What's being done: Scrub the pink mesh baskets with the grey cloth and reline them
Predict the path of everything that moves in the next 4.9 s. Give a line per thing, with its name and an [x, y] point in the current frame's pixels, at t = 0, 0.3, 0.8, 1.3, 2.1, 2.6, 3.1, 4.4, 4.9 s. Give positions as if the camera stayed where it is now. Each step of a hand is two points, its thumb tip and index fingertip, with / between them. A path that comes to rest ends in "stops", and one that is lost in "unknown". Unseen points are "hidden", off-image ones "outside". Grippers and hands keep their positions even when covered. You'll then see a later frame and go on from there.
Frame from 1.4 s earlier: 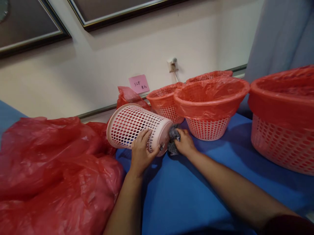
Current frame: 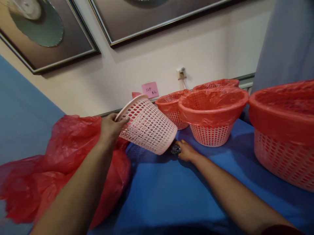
pale pink mesh basket: hidden [143, 122] [157, 139] [159, 137] [160, 134] [160, 134] [160, 133] [158, 135] [158, 134]
grey cloth: [175, 149] [180, 143] [184, 146] [171, 154] [172, 155] [172, 153] [169, 157] [172, 150] [168, 155]
right hand: [180, 155]/[174, 147] [184, 149]/[180, 139] [190, 147]/[186, 142] [175, 165]/[169, 153] [177, 165]/[170, 157] [179, 160]/[169, 156] [178, 161]/[167, 157] [179, 158]/[170, 149] [178, 161]/[166, 153]

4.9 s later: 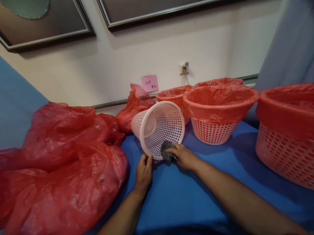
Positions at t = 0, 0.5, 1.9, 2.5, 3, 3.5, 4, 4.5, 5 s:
pale pink mesh basket: [158, 129] [159, 128] [158, 127] [159, 128] [157, 129] [156, 130] [154, 134] [152, 135] [152, 132]
grey cloth: [168, 151] [168, 150] [171, 147] [170, 149] [175, 144] [175, 143] [177, 141] [169, 112] [150, 166]
left hand: [153, 155]/[154, 158] [156, 156]/[156, 157] [156, 157]/[155, 155] [161, 159]/[160, 156] [156, 158]/[155, 157] [149, 156]/[149, 157] [138, 157]/[140, 161] [139, 158]/[143, 161] [135, 159]/[144, 158]
right hand: [179, 159]/[166, 150] [179, 158]/[168, 150] [179, 156]/[169, 148] [178, 157]/[168, 150] [183, 152]/[173, 145] [182, 153]/[173, 144] [185, 149]/[175, 142] [170, 118]/[170, 105] [161, 171]/[146, 168]

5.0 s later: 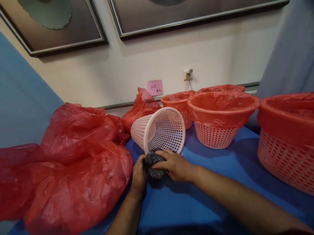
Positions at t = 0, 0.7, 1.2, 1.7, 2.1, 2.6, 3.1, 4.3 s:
pale pink mesh basket: [158, 133] [158, 139] stops
grey cloth: [155, 165] [166, 110] [177, 152] [150, 126] [180, 140] [177, 112] [157, 169] [172, 156]
left hand: [143, 158]/[149, 157] [154, 161]/[150, 160] [155, 160]/[152, 161] [150, 158]/[153, 159] [153, 160]/[154, 160] [151, 159]/[154, 163] [144, 158]/[149, 161] [152, 159]/[151, 161]
right hand: [166, 170]/[151, 167] [173, 122]/[165, 110] [179, 160]/[177, 151] [153, 133]/[149, 120] [182, 142]/[182, 134] [176, 118]/[183, 104] [166, 173]/[155, 169] [176, 164]/[170, 156]

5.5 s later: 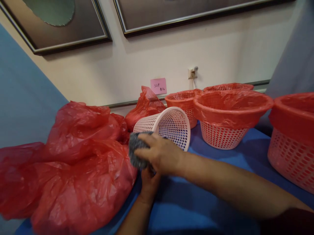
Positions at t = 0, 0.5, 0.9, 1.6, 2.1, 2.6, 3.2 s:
pale pink mesh basket: [163, 131] [157, 137] [161, 135] [164, 132] [160, 129] [171, 134] [166, 139]
grey cloth: [139, 150] [185, 139] [167, 187] [164, 173] [192, 146] [199, 156] [197, 154]
left hand: [156, 160]/[153, 161] [151, 162]/[148, 167] [158, 160]/[154, 165] [151, 155]/[156, 153] [153, 148]/[143, 146] [133, 140]/[132, 140] [133, 132]/[134, 133]
right hand: [148, 156]/[136, 153] [186, 137]/[185, 132] [165, 189]/[165, 176] [172, 178]/[161, 175] [195, 153]/[188, 143] [201, 156]/[200, 141] [201, 155]/[201, 143]

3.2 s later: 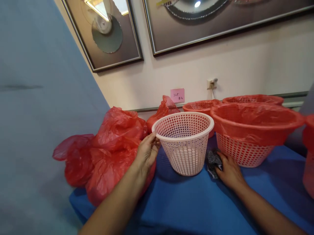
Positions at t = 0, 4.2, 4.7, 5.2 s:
pale pink mesh basket: [184, 142] [188, 133] stops
grey cloth: [213, 163] [237, 172] stops
red plastic bag: hidden [126, 90] [184, 138] [183, 138]
left hand: [157, 132]/[158, 134] [82, 13]/outside unknown
right hand: [217, 164]/[217, 152] [208, 176]/[203, 166] [234, 181]/[189, 152] [243, 152]/[240, 149]

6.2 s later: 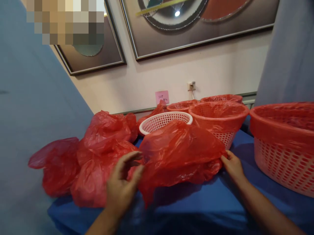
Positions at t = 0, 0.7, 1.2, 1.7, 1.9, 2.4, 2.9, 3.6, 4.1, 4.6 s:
red plastic bag: [179, 155] [172, 166] [184, 175] [181, 174] [184, 168] [186, 164] [187, 160] [185, 165] [175, 162] [125, 72]
left hand: [142, 165]/[137, 152] [115, 146]/[118, 151] [164, 157]/[168, 152] [150, 141]/[147, 150] [155, 149]/[154, 146] [144, 157]/[142, 163] [155, 183]/[158, 183] [151, 174]/[151, 179] [140, 180]/[138, 186] [8, 18]/[3, 11]
right hand: [218, 155]/[218, 153] [225, 158]/[223, 154] unknown

